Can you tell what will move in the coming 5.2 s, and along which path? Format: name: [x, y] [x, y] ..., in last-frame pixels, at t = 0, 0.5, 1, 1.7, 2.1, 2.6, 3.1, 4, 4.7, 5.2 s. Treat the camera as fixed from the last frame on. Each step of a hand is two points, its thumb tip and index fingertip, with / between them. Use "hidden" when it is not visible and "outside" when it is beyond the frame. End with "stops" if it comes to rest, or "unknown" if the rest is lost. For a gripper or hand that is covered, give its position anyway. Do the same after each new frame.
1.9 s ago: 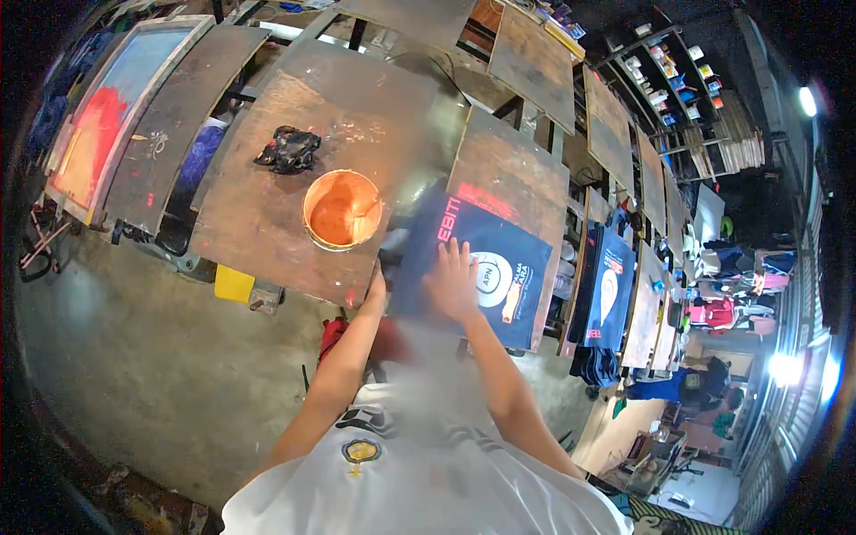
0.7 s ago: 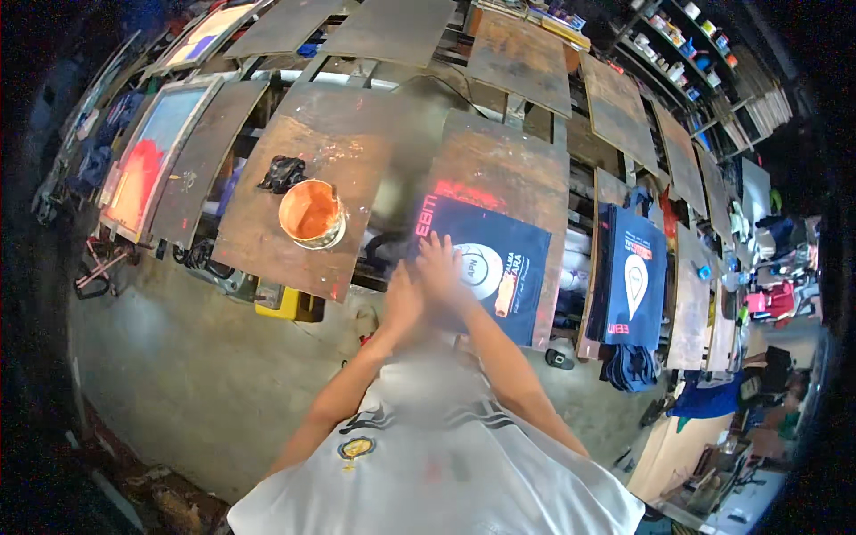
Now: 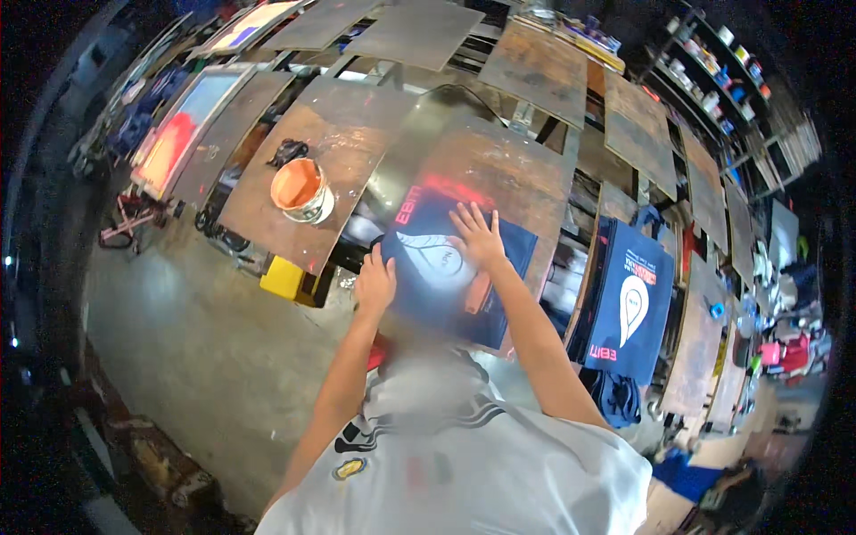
left hand: [391, 261]/[375, 245] [390, 259]/[372, 242] [456, 288]/[455, 255] [471, 280]/[473, 257] [483, 255]/[490, 230] [433, 222]/[428, 192] [387, 254]/[373, 228] [399, 263]/[373, 239] [398, 264]/[388, 259] [401, 270]/[396, 269]
right hand: [448, 241]/[451, 213] [456, 275]/[477, 235] [468, 338]/[506, 285] [474, 330]/[496, 274] [482, 319]/[504, 255] [480, 324]/[503, 256] [481, 323]/[504, 252] [447, 348]/[493, 300] [459, 354]/[500, 304] [466, 355]/[506, 306]

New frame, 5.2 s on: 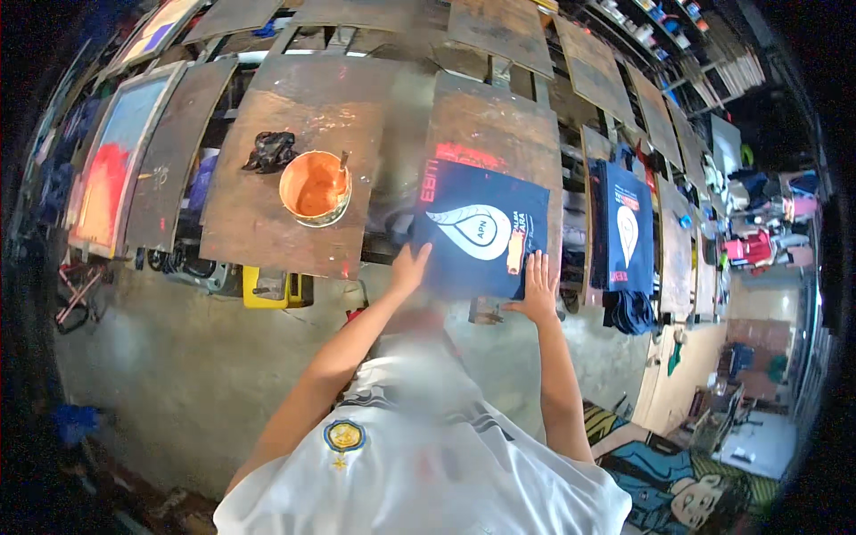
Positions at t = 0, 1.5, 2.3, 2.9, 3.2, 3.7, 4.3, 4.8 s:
left hand: [429, 246]/[415, 245] [385, 272]/[382, 277] [384, 276]/[365, 270] [437, 266]/[428, 235] [440, 267]/[431, 236] [486, 266]/[503, 224] [466, 278]/[494, 220] [497, 277]/[499, 241]
right hand: [507, 309]/[534, 256] [528, 290]/[531, 291] [530, 288]/[539, 286] [511, 294]/[523, 282] [514, 296]/[525, 285] [521, 278]/[531, 236] [512, 293]/[519, 227] [504, 307]/[520, 241]

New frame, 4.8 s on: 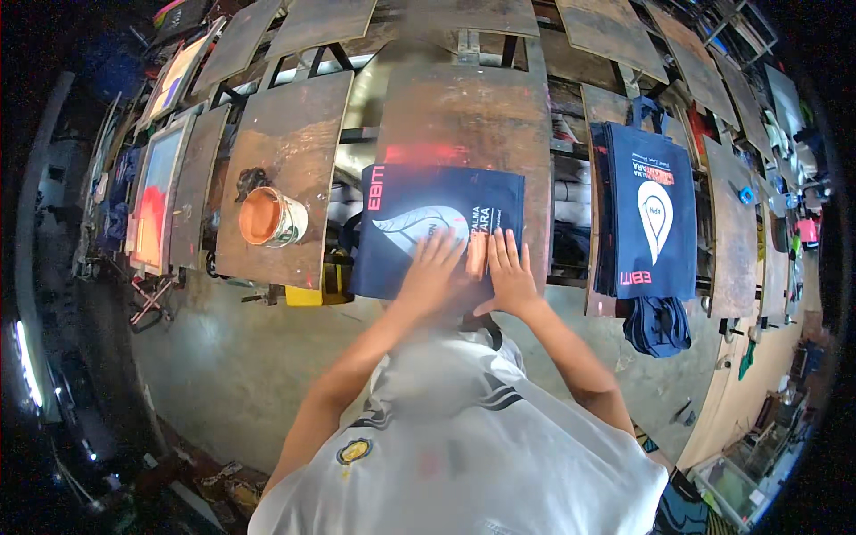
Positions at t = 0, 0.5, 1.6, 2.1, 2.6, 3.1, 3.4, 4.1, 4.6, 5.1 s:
navy printed tote bag: [439, 234] [443, 235] [442, 238] [449, 230] [419, 246] [421, 245] [411, 241] stops
left hand: [465, 282]/[462, 241] [393, 236]/[369, 212] [411, 251]/[402, 223] [375, 266]/[377, 257] [350, 318]/[355, 312] [317, 358]/[320, 352] [307, 359]/[312, 355] [189, 335]/[191, 330] [178, 337]/[181, 334] [156, 335]/[157, 332]
right hand: [479, 315]/[494, 238] [481, 316]/[498, 242] [495, 283]/[502, 204] [503, 281]/[516, 202] [436, 291]/[439, 261] [387, 284]/[389, 272] [387, 282]/[389, 271] [188, 270]/[188, 266] [162, 283]/[160, 277] [171, 257]/[180, 237]

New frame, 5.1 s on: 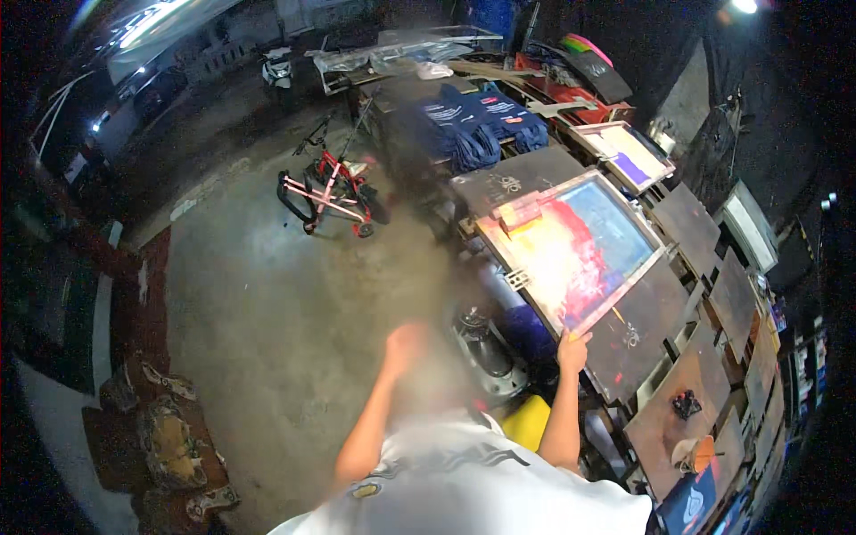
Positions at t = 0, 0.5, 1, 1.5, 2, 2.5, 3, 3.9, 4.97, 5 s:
wooden printing screen with red and orange ink: [571, 254] [575, 258] [571, 253] [570, 255] [571, 252] [576, 257] [575, 258] [613, 279] outside outside
left hand: [417, 335]/[419, 330] [459, 308]/[461, 304] [489, 238]/[490, 229] [489, 211]/[477, 222] [491, 198]/[481, 216] [494, 196]/[477, 219] [492, 199]/[478, 221] [509, 198]/[498, 228] [661, 470]/[645, 488] [665, 476]/[648, 494]
right hand: [565, 329]/[594, 333] [570, 334]/[585, 345] [568, 337]/[584, 348] [567, 340]/[582, 351] [577, 326]/[577, 345] [580, 324]/[576, 348] [579, 330]/[577, 349] [589, 375]/[585, 392] outside outside

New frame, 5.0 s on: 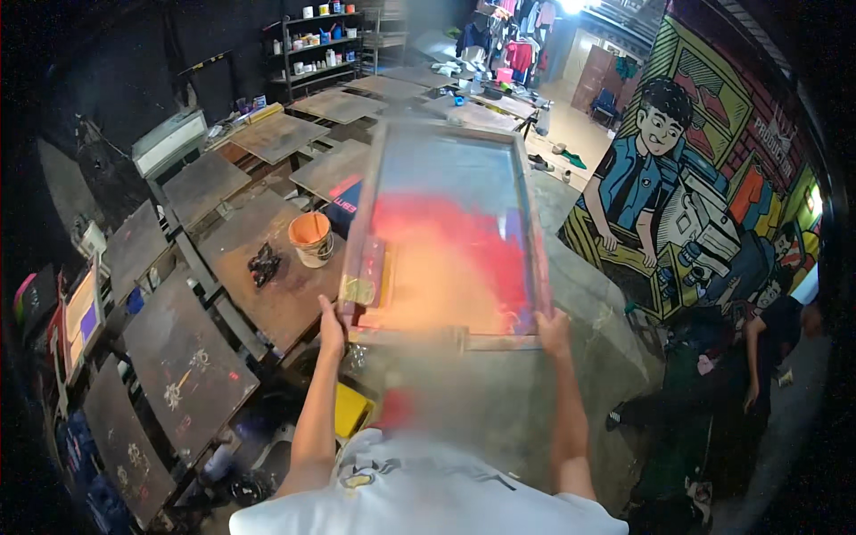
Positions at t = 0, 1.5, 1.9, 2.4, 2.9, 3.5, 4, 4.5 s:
wooden printing screen with red and orange ink: [447, 234] [376, 174] [367, 185] [365, 187] [368, 192] stops
ink-stained wooden squeegee: [366, 272] [366, 272] [366, 272] [366, 272] [366, 272] [366, 272] [366, 272] [402, 225]
left hand: [320, 296]/[349, 299] [358, 234]/[365, 241] [358, 251]/[363, 260] [354, 248]/[360, 261] [358, 246]/[355, 265] [352, 261]/[358, 267] [356, 264]/[365, 268] [370, 255]/[360, 259]
right hand: [536, 314]/[544, 316] [453, 174]/[462, 177] [444, 174]/[452, 176] [440, 176]/[447, 177] [438, 181]/[446, 183] [438, 182]/[446, 182] [438, 186]/[443, 187] [401, 191]/[400, 184]

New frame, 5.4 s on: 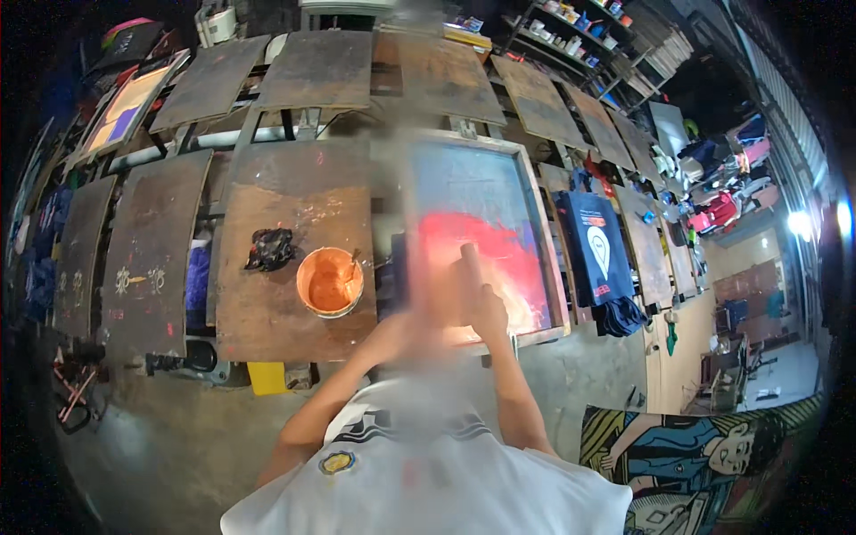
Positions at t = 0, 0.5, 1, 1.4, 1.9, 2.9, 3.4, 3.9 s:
ink-stained wooden squeegee: [473, 274] [512, 268] [447, 257] [420, 285] [472, 249] [460, 244] [437, 245] [422, 277]
left hand: [423, 333]/[422, 321] [476, 266]/[475, 249] [434, 266]/[440, 244] [426, 301]/[417, 280] [449, 256]/[455, 232] [439, 246]/[450, 226] [427, 258]/[425, 229] [423, 298]/[405, 278]
right hand: [465, 305]/[481, 296] [508, 291]/[518, 279] [451, 252]/[452, 247] [433, 277]/[427, 270] [483, 264]/[486, 249] [473, 265]/[482, 250] [451, 252]/[451, 235] [439, 270]/[430, 257]

